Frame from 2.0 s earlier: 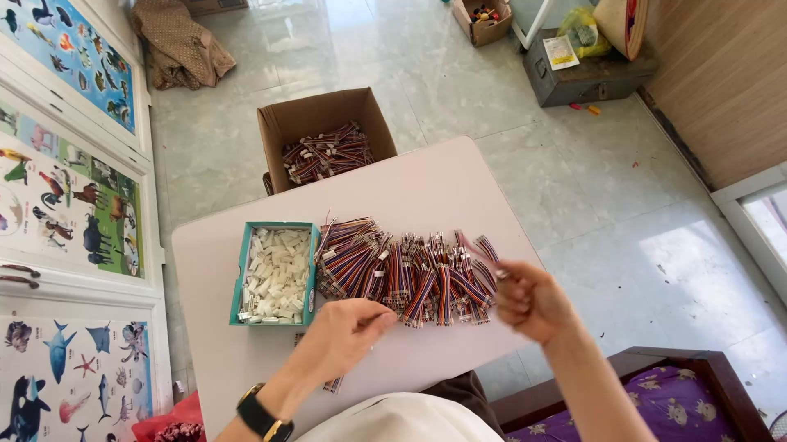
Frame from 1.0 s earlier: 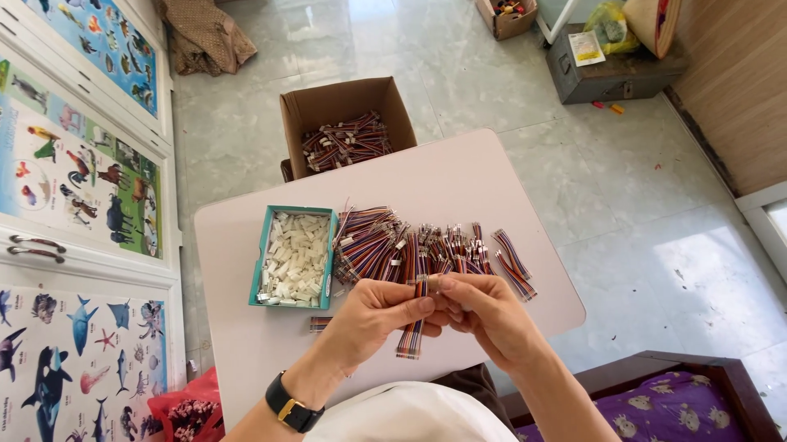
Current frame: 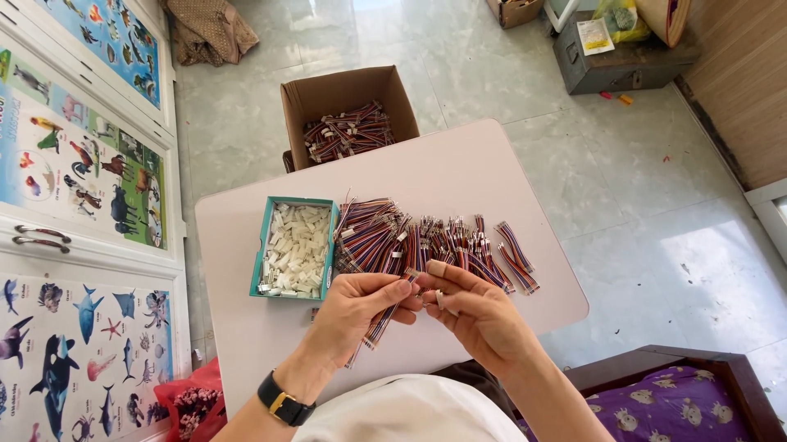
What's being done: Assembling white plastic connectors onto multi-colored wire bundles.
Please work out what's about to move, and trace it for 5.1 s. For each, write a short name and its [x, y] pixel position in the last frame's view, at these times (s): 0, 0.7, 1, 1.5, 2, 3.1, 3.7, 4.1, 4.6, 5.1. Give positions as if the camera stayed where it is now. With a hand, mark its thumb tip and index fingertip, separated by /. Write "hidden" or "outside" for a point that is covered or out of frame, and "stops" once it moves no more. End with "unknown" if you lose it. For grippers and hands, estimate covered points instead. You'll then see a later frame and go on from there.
multi-colored wire bundle: [382, 319] [395, 347] [394, 339] [395, 336] [396, 327] [379, 335] [383, 334] [388, 320] [387, 316] [389, 313]
white plastic connector: [439, 297] [428, 323] [442, 315] [421, 310] [427, 311] [424, 317] [425, 316] [426, 310] [422, 302] [422, 301]
left hand: [405, 285]/[418, 281] [420, 337]/[430, 334] [414, 324]/[424, 327] [413, 322]/[423, 323] [421, 328]/[430, 323] [413, 326]/[413, 336] [417, 329]/[414, 338] [419, 321]/[414, 339] [413, 317]/[409, 333] [409, 310]/[404, 329]
right hand: [449, 300]/[432, 268] [436, 304]/[423, 299] [441, 301]/[417, 291] [437, 303]/[414, 297] [433, 316]/[421, 316] [436, 314]/[427, 307] [437, 314]/[429, 310] [427, 316]/[426, 308] [426, 309]/[422, 300] [421, 310]/[417, 300]

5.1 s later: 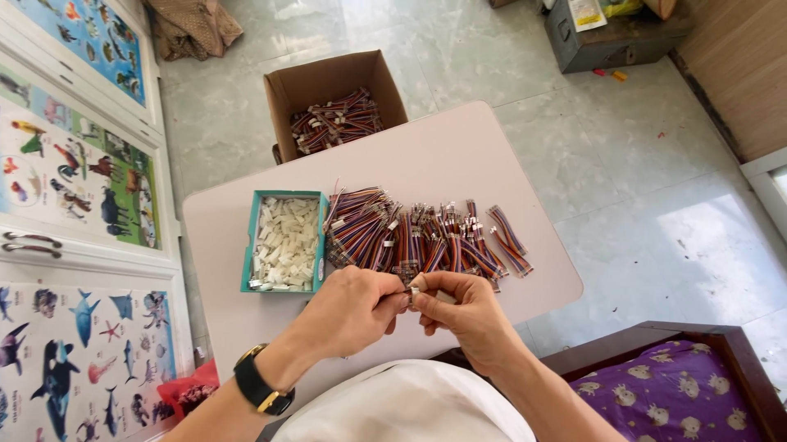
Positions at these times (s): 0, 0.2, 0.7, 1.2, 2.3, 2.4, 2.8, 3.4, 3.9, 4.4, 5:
multi-colored wire bundle: [381, 306] [383, 300] [392, 295] [341, 309] hidden hidden hidden hidden hidden hidden hidden
multi-colored wire bundle: [510, 252] [510, 252] [510, 252] [507, 260] [421, 313] [418, 318] [404, 308] [401, 324] [399, 320] [382, 330] [381, 329]
white plastic connector: [414, 292] [418, 296] [426, 291] [358, 311] hidden hidden hidden hidden hidden hidden hidden
white plastic connector: hidden hidden hidden hidden hidden hidden [446, 287] [439, 295] [426, 305] [435, 308] [435, 308]
left hand: [401, 302]/[397, 321] [406, 307]/[403, 322] [406, 303]/[410, 293] [343, 315]/[343, 300] [436, 300]/[447, 304] [438, 303]/[447, 314] [421, 290]/[433, 290] [418, 311]/[429, 312] [416, 322]/[429, 321] [417, 317]/[420, 329] [418, 321]/[418, 332]
right hand: [414, 301]/[410, 292] [424, 302]/[417, 297] [431, 294]/[427, 289] [509, 276]/[530, 268] [451, 264]/[430, 268] [436, 269]/[430, 278] [455, 285]/[429, 265] [442, 308]/[436, 301] [432, 318]/[422, 319] [448, 307]/[431, 294] [449, 308]/[430, 293]

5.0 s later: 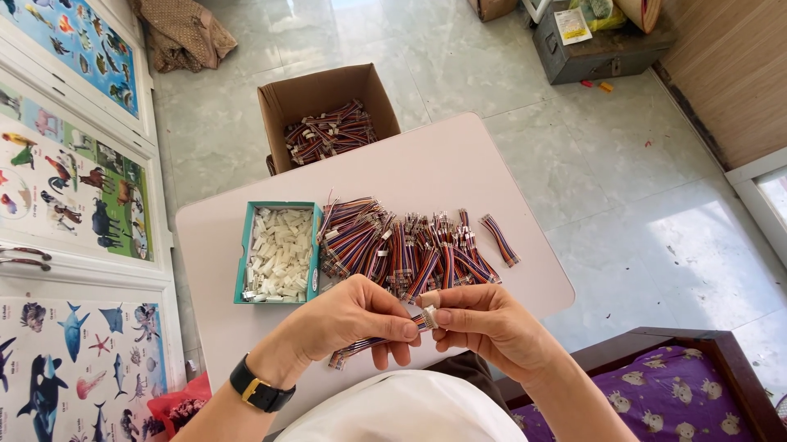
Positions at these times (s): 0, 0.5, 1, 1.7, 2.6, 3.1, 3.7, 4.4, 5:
multi-colored wire bundle: [376, 340] [373, 336] [375, 330] [375, 324] [375, 322] [391, 297] [354, 313] hidden hidden
multi-colored wire bundle: [500, 239] [500, 239] [500, 239] [500, 239] [500, 239] [500, 239] [500, 239] [457, 264] [408, 290]
white plastic connector: [430, 317] [429, 316] [423, 308] [417, 303] [410, 305] [425, 292] [384, 313] hidden hidden
left hand: [413, 331]/[413, 341] [410, 327]/[413, 336] [413, 318]/[408, 332] [408, 318]/[402, 336] [399, 314]/[398, 328] [405, 301]/[402, 300] [373, 316]/[375, 310] [443, 298]/[441, 271] [411, 269]/[429, 259]
right hand: [444, 316]/[425, 301] [441, 313]/[428, 303] [430, 310]/[423, 299] [423, 309]/[417, 298] [412, 315]/[407, 303] [431, 294]/[426, 285] [464, 275]/[460, 277] [466, 290]/[472, 293] [424, 320]/[432, 325]

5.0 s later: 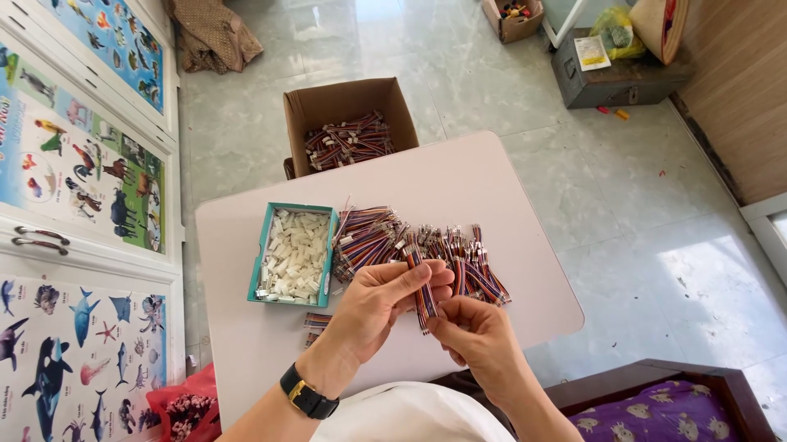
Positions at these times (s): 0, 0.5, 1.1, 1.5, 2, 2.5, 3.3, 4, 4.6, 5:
multi-colored wire bundle: [421, 290] [425, 333] [402, 324] [403, 340] [388, 349] [386, 345] [387, 342] [387, 331] [384, 328] [381, 319]
white plastic connector: hidden hidden [447, 301] [438, 329] [441, 330] [440, 327] [438, 325] [427, 316] [428, 315] [417, 307]
left hand: [422, 271]/[439, 264] [447, 313]/[457, 318] [422, 311]/[437, 311] [430, 340]/[439, 345] [428, 338]/[431, 350] [427, 335]/[427, 348] [426, 332]/[428, 343] [422, 328]/[419, 342] [411, 323]/[408, 338] [402, 316]/[398, 333]
right hand: [430, 325]/[437, 330] [448, 283]/[437, 292] [460, 307]/[446, 264] [447, 338]/[432, 320] [452, 327]/[437, 317] [454, 326]/[438, 314] [452, 324]/[439, 311] [430, 320]/[425, 311] [431, 320]/[425, 308] [421, 312]/[415, 300]

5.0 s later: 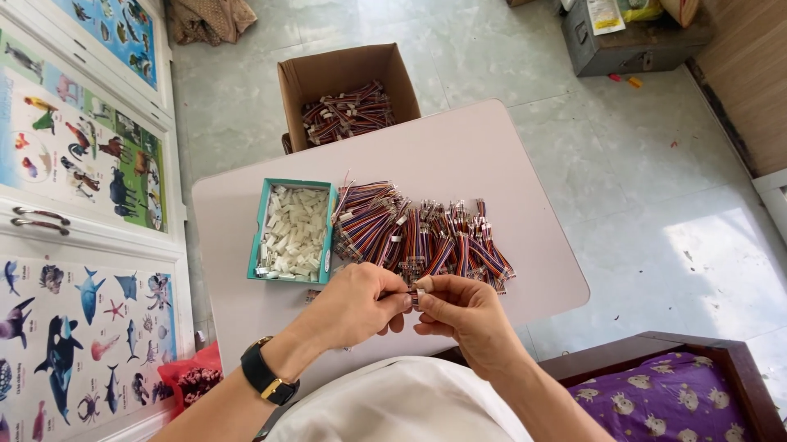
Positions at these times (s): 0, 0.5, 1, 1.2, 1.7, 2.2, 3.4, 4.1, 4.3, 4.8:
multi-colored wire bundle: [384, 307] [358, 316] [351, 305] [351, 305] [351, 305] [351, 305] hidden hidden hidden hidden
multi-colored wire bundle: hidden hidden hidden hidden hidden hidden [448, 265] [420, 288] [421, 306] [400, 306]
white plastic connector: [419, 296] [376, 312] [371, 301] [371, 301] hidden hidden hidden hidden hidden hidden
handful of white plastic connectors: hidden hidden hidden hidden hidden [283, 209] [453, 316] [464, 304] [467, 301] [460, 301]
left hand: [404, 305]/[401, 322] [363, 315]/[365, 304] [320, 301]/[322, 285] [285, 300]/[282, 285] [260, 320]/[260, 308] [279, 288]/[279, 278] [433, 283]/[425, 282] [427, 268]/[439, 263] [438, 292]/[447, 294] [424, 282]/[432, 290]

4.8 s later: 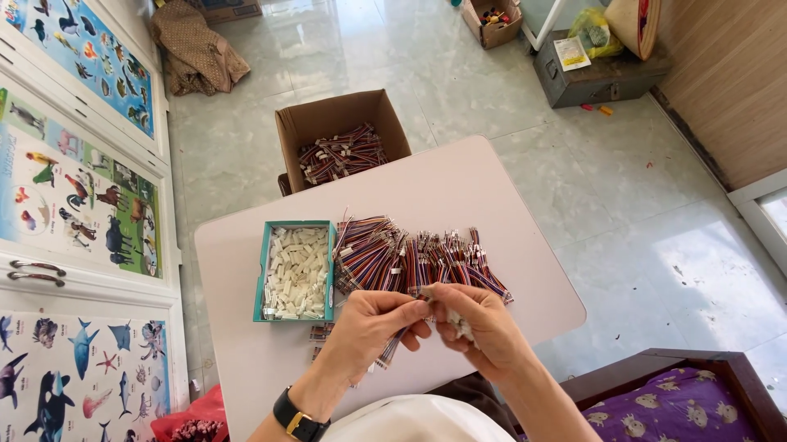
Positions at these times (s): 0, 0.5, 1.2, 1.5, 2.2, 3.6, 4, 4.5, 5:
multi-colored wire bundle: [401, 331] [404, 344] [390, 350] [387, 348] [387, 345] [385, 339] [385, 337] [383, 333] [356, 324]
handful of white plastic connectors: [459, 323] [457, 332] [470, 344] [473, 341] [470, 332] [452, 315] [450, 317] [444, 321] [507, 321]
left hand: [423, 307]/[431, 314] [423, 331]/[431, 338] [422, 338]/[423, 350] [418, 335]/[418, 349] [416, 334]/[416, 344] [413, 329]/[412, 344] [416, 327]/[407, 347] [405, 326]/[402, 347] [360, 330]/[362, 314]
right hand: [442, 290]/[430, 297] [436, 323]/[430, 306] [440, 330]/[431, 326] [444, 330]/[432, 320] [438, 330]/[433, 320] [425, 320]/[421, 313] [426, 321]/[422, 314] [416, 323]/[413, 320] [487, 308]/[483, 314]

